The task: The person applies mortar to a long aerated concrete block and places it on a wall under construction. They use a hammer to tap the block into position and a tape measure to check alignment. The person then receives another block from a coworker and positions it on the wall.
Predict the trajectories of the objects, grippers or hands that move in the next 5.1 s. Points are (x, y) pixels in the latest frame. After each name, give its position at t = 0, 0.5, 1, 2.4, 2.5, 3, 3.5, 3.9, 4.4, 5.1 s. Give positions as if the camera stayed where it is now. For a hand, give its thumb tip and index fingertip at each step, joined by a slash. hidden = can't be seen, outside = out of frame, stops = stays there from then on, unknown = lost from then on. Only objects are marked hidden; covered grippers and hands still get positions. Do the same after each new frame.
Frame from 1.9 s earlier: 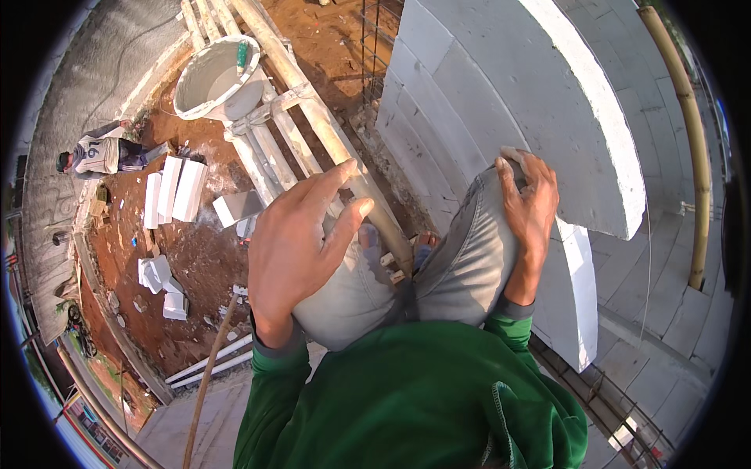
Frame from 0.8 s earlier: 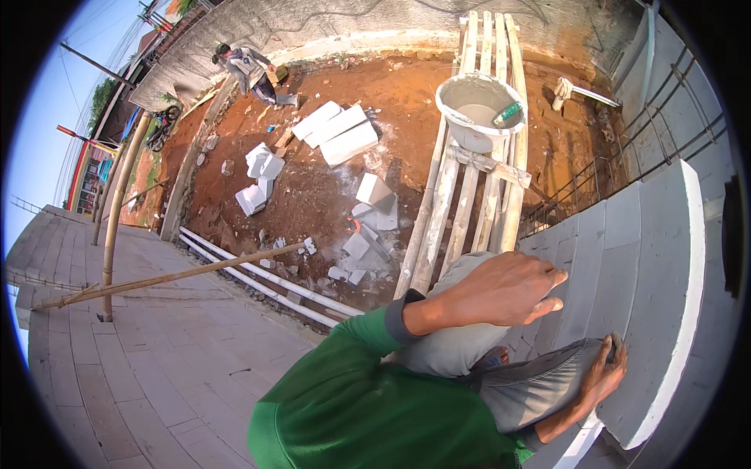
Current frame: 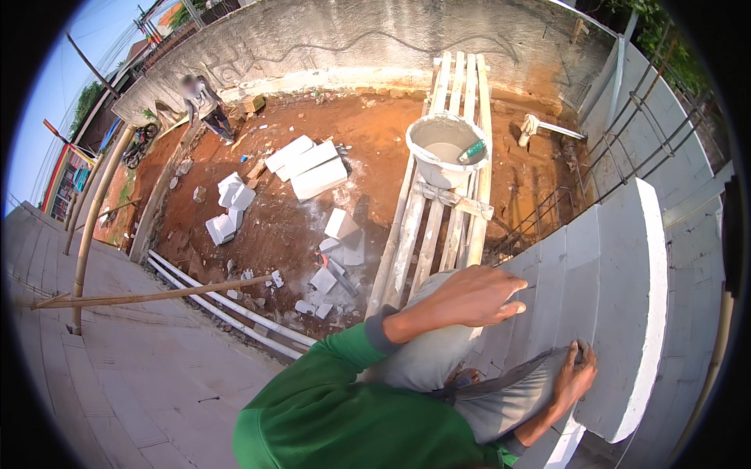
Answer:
left hand: (519, 311)/(517, 286) (519, 311)/(516, 286) (510, 300)/(510, 272) (523, 307)/(523, 282) (522, 306)/(521, 281) (522, 308)/(519, 285) (522, 310)/(521, 286) (519, 312)/(520, 284) (516, 316)/(518, 286) (519, 316)/(522, 291)
right hand: (576, 345)/(582, 343) (575, 348)/(580, 345) (568, 340)/(576, 338) (579, 343)/(585, 340) (579, 342)/(583, 339) (579, 342)/(585, 341) (577, 345)/(584, 344) (573, 346)/(581, 344) (573, 347)/(581, 344) (466, 273)/(463, 265)

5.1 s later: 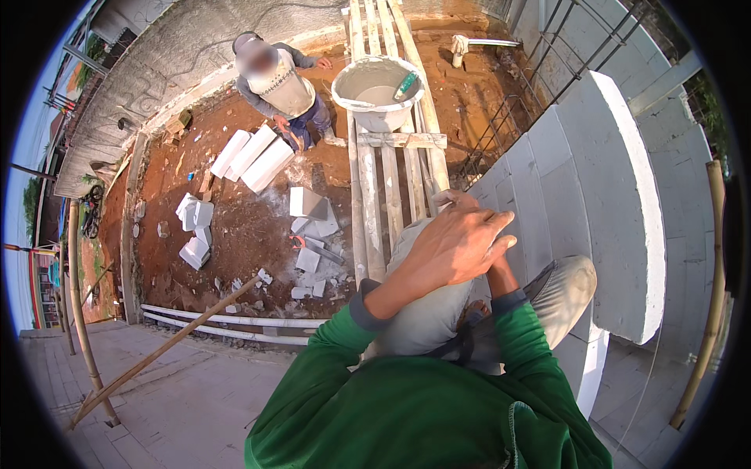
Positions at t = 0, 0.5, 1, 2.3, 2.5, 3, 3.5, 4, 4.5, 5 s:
claw hammer with orange handle: hidden (303, 156) (342, 188) (407, 192) (421, 194) (600, 100) (557, 302) (557, 278) (561, 270) (551, 282)
left hand: (508, 244)/(503, 216) (497, 272)/(491, 236) (481, 278)/(474, 246) (391, 236)/(385, 232) (410, 199)/(404, 194) (619, 153)/(626, 117) (590, 223)/(643, 223) stops
right hand: (438, 210)/(432, 203) (344, 186)/(346, 191) (365, 204)/(372, 194) (415, 229)/(421, 228) (437, 193)/(439, 195) (585, 195)/(579, 174) (533, 314)/(535, 322) (534, 290)/(538, 301) (536, 283)/(541, 296) (534, 293)/(540, 305)

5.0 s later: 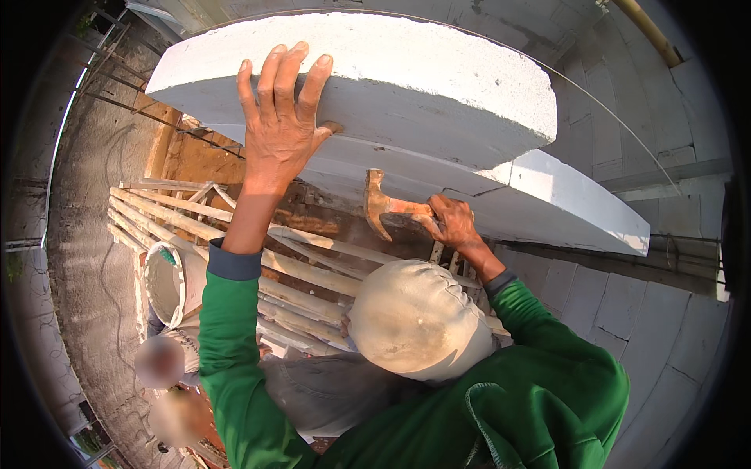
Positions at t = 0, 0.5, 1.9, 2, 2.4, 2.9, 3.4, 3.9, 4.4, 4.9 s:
claw hammer with orange handle: (401, 208) (454, 220) (544, 103) (551, 66) hidden (191, 31) (565, 209) (570, 200) (608, 211) (567, 196)
left hand: (337, 124)/(333, 65) (339, 124)/(331, 63) (337, 110)/(326, 38) (348, 105)/(313, 30) (352, 36)/(261, 78) (357, 36)/(262, 75) (292, 34)/(234, 91) (299, 34)/(242, 90) (305, 31)/(242, 87) (310, 29)/(243, 85)
right hand: (415, 218)/(435, 213) (461, 230)/(478, 230) (577, 128)/(579, 164) (587, 101)/(583, 135) outside (226, 13)/(267, 20) (559, 239)/(544, 246) (575, 204)/(561, 222) (609, 203)/(595, 219) (568, 191)/(561, 210)

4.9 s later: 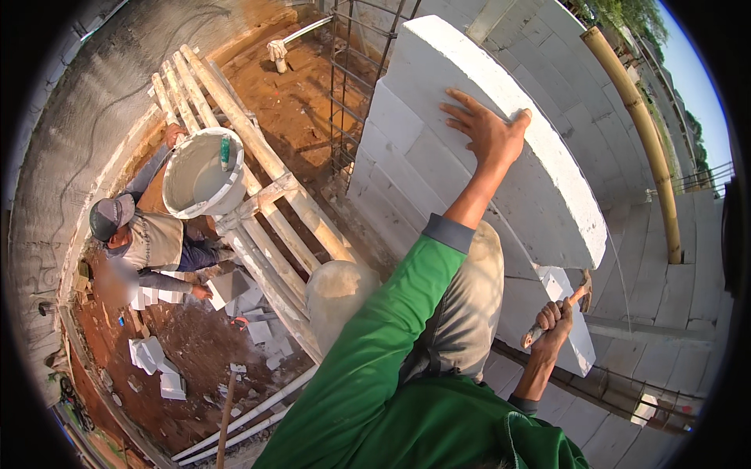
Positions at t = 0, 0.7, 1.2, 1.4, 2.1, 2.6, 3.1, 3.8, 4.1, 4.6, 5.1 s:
claw hammer with orange handle: (568, 304) (565, 271) (301, 253) (293, 279) (306, 273) stops
white mortar bucket: (204, 174) (204, 174) (204, 174) (204, 174) (203, 178) (215, 187) (339, 280) (650, 392) (593, 418) (529, 403) (528, 361)
trowel with green handle: (224, 156) (224, 156) (224, 156) (224, 156) (224, 156) (224, 156) (354, 306) (413, 371) (425, 419) (449, 433) (497, 380)
left hand: (524, 117)/(446, 96) (422, 76)/(406, 87) (226, 325)/(229, 319) (255, 346)/(259, 341) (191, 194)/(201, 195) (210, 238)/(208, 234) (259, 340)/(253, 330) outside/(513, 435) outside/(460, 445) (462, 427)/(439, 398) (478, 382)/(449, 362)
right hand: (569, 301)/(561, 310) (549, 275)/(544, 262) (315, 260)/(317, 250) (311, 279)/(307, 269) (397, 227)/(400, 201) (401, 267)/(404, 254) (459, 340)/(457, 320) outside outside (577, 468)/(574, 447) (586, 400)/(579, 386)

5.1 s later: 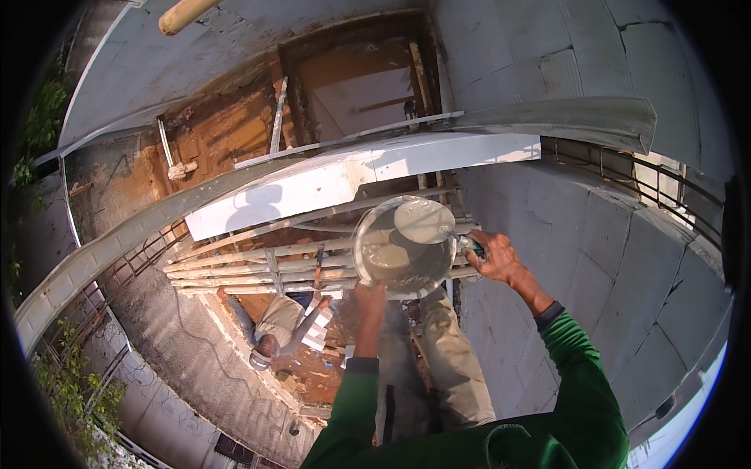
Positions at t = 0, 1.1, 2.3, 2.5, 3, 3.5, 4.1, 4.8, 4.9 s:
white mortar bucket: (404, 246) (390, 273) (434, 246) (430, 245) (398, 256) (390, 267) (394, 257) (412, 249) (413, 250)
trowel with green handle: (444, 231) (447, 161) (416, 264) (425, 258) (497, 152) (471, 153) (427, 169) (396, 267) (402, 266)
left hand: (383, 281)/(367, 278) (367, 303)/(360, 297) (402, 273)/(394, 260) (398, 273)/(389, 264) (370, 284)/(360, 272) (363, 293)/(357, 284) (368, 289)/(358, 278) (383, 278)/(377, 265) (384, 279)/(380, 266)
right hand: (464, 254)/(470, 230) (477, 175)/(474, 167) (437, 287)/(441, 272) (457, 274)/(460, 260) (520, 178)/(524, 165) (489, 183)/(490, 172) (446, 202)/(450, 193) (420, 289)/(423, 275) (422, 286)/(426, 272)

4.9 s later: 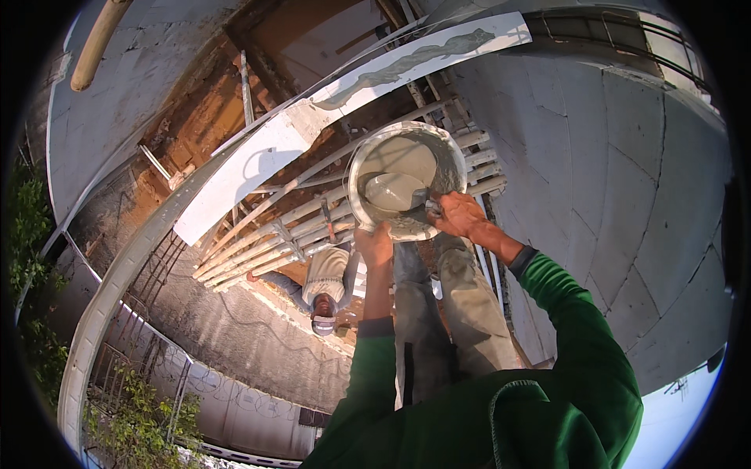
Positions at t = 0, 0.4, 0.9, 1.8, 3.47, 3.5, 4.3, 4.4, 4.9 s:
white mortar bucket: (407, 181) (393, 194) (366, 237) (341, 245) (304, 239) stops
trowel with green handle: (413, 197) (403, 173) (335, 130) (384, 237) (307, 221) stops
short cut concrete block: hidden hidden hidden hidden (331, 275) (331, 275) (352, 284) (352, 287) (350, 301)
left hand: (383, 222)/(376, 209) (380, 235)/(370, 226) (370, 280)/(359, 270) (363, 269)/(362, 265) (365, 269)/(371, 261) (365, 268)/(370, 261) (363, 270)/(371, 279) (358, 269)/(364, 289) (355, 286)/(343, 309)
right hand: (430, 220)/(432, 202) (420, 198)/(422, 179) (328, 164)/(338, 154) (379, 276)/(376, 260) (424, 232)/(424, 221) (424, 231)/(424, 220) (421, 230)/(421, 220) (420, 229)/(419, 219) (415, 227)/(410, 213)

